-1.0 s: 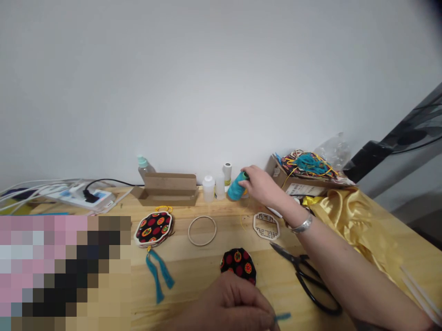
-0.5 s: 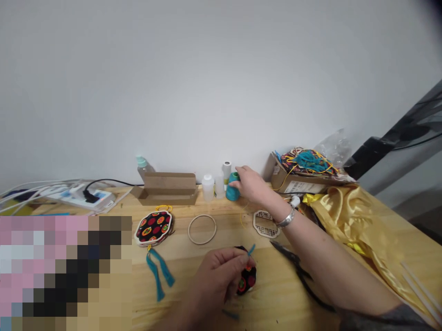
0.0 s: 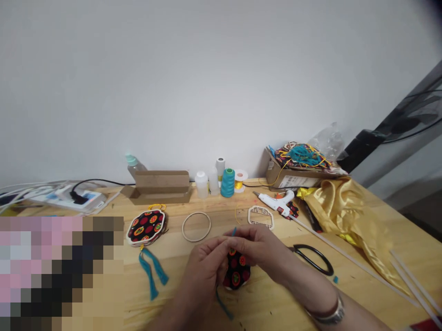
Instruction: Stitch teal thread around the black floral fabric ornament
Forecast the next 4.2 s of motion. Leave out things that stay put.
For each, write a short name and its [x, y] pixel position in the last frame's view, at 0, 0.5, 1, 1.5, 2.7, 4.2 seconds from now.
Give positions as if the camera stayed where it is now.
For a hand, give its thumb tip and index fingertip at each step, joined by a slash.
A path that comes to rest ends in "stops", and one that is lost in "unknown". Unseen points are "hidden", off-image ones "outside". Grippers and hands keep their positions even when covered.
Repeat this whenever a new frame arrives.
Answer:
black scissors: [311, 259] [311, 259] [297, 259] [300, 267] [264, 264] [294, 266]
teal thread bundle: [232, 238] [234, 238] [227, 233] [226, 232] [229, 238] [223, 232]
left hand: [233, 239]/[238, 253] [233, 238]/[238, 245] [226, 232]/[234, 237] [226, 230]/[232, 236] [230, 235]/[237, 247] [221, 230]/[227, 234]
right hand: [228, 240]/[225, 248] [244, 218]/[243, 225] [321, 276]/[301, 253] [293, 286]/[297, 286] [255, 262]/[255, 284] [303, 277]/[304, 275]

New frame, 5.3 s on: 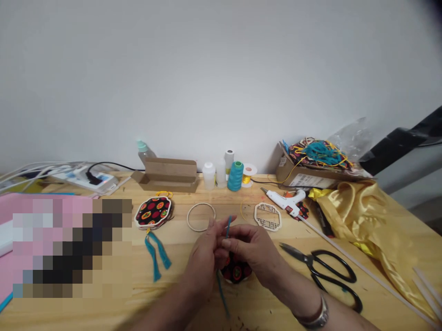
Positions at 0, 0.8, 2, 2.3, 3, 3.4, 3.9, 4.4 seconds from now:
teal thread bundle: [228, 229] [232, 231] [225, 221] [229, 222] [236, 229] [235, 228] [218, 214] [237, 232]
left hand: [216, 219]/[233, 218] [235, 227]/[231, 248] [226, 223]/[229, 229] [229, 225]/[235, 231] [235, 233]/[240, 240] [234, 231]/[237, 241] [220, 217]/[225, 219] [239, 235]/[238, 254]
right hand: [222, 242]/[219, 240] [235, 226]/[235, 230] [258, 241]/[256, 249] [247, 240]/[247, 246] [243, 240]/[245, 244] [248, 239]/[251, 244] [248, 241]/[249, 242] [244, 243]/[241, 248]

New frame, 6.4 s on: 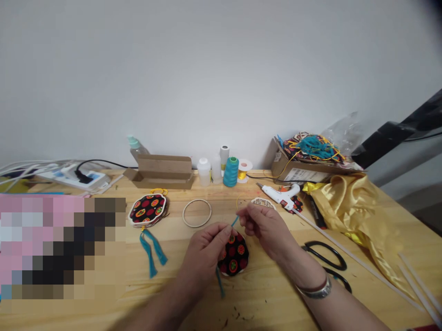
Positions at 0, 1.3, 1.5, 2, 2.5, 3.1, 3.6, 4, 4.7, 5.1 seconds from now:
teal thread bundle: [233, 223] [240, 218] [238, 213] [241, 244] [227, 233] [224, 218] [221, 215] [218, 216] [215, 210] [216, 212]
left hand: [233, 227]/[237, 237] [228, 226]/[235, 230] [216, 221]/[216, 201] [237, 232]/[244, 249] [226, 222]/[233, 230] [227, 224]/[227, 226] [223, 218]/[225, 223] [221, 215]/[223, 223] [218, 214]/[218, 220] [217, 214]/[219, 221]
right hand: [246, 205]/[240, 216] [271, 198]/[268, 205] [275, 197]/[276, 204] [239, 243]/[237, 252] [232, 273]/[224, 281] [225, 301]/[225, 310] [231, 220]/[228, 225] [233, 170]/[223, 190] [239, 140]/[227, 154] [246, 121]/[232, 135]

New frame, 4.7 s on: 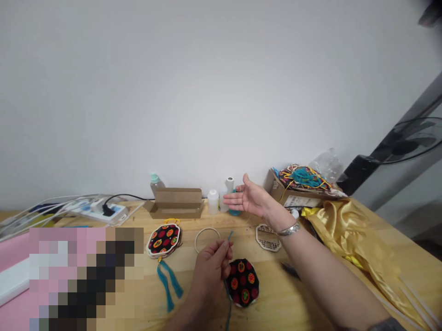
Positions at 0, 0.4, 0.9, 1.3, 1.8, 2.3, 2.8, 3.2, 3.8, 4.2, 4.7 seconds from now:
teal thread bundle: [229, 237] [230, 239] [232, 239] [234, 242] [232, 251] [239, 270] [243, 266] [245, 263] [242, 264] stops
left hand: [232, 241]/[232, 246] [231, 240]/[233, 247] [233, 243]/[235, 250] [236, 244]/[237, 250] [238, 257]/[236, 260] [241, 273]/[239, 286] [242, 273]/[241, 291] [247, 269]/[245, 290] [246, 264]/[243, 280] [245, 265]/[247, 274] [240, 264]/[241, 270]
right hand: [244, 175]/[235, 187] [249, 160]/[238, 171] [280, 138]/[263, 152] [318, 117]/[294, 141] [268, 236]/[270, 248] [241, 284]/[236, 293] [238, 274]/[232, 273] [243, 266]/[247, 281] [244, 259]/[245, 267] [244, 257]/[246, 266] [249, 265]/[248, 270]

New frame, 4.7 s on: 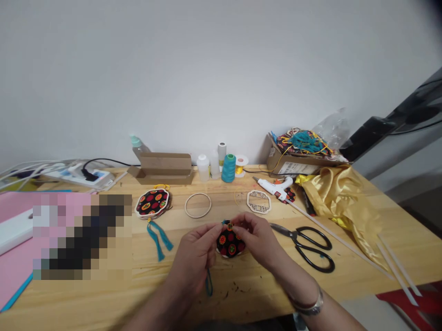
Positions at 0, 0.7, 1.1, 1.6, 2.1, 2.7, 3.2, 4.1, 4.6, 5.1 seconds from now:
black scissors: [302, 241] [302, 241] [302, 241] [302, 241] [300, 241] [298, 241] [272, 276] [268, 277] [264, 270] [262, 268]
left hand: [223, 225]/[225, 230] [226, 227]/[228, 233] [226, 227]/[228, 233] [225, 227]/[228, 233] [224, 227]/[226, 233] [222, 223]/[225, 228] [222, 223]/[225, 227] [223, 223]/[226, 226] [229, 229]/[231, 231] [228, 231]/[233, 235]
right hand: [234, 226]/[233, 230] [236, 222]/[229, 228] [241, 222]/[230, 217] [272, 274]/[261, 278] [269, 247]/[254, 241] [308, 249]/[302, 239] [268, 302]/[263, 289] [249, 278]/[263, 284] [247, 268]/[260, 278] [246, 265]/[261, 274]

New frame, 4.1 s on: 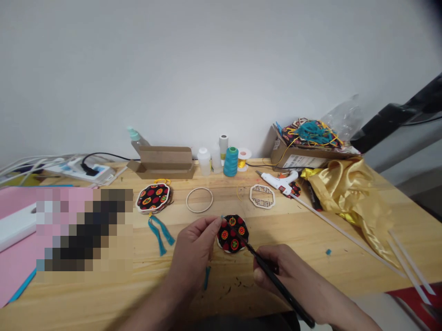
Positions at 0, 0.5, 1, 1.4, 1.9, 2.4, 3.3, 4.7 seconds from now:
black scissors: [273, 275] [269, 268] [266, 266] [267, 266] [273, 247] [311, 241] [315, 243] [315, 243]
teal thread bundle: [223, 219] [229, 224] [229, 226] [229, 226] [223, 222] [217, 225] [223, 237] [209, 220]
left hand: [225, 218]/[228, 221] [231, 225]/[233, 227] [230, 227]/[236, 231] [230, 228]/[236, 233] [223, 223]/[228, 226] [203, 209]/[223, 216] [213, 218]/[230, 218] [214, 222]/[216, 226]
right hand: [252, 275]/[266, 281] [250, 265]/[263, 275] [249, 262]/[264, 271] [249, 263]/[265, 273] [265, 257]/[279, 261] [319, 247]/[324, 251] [226, 228]/[227, 235] [238, 232]/[236, 238]

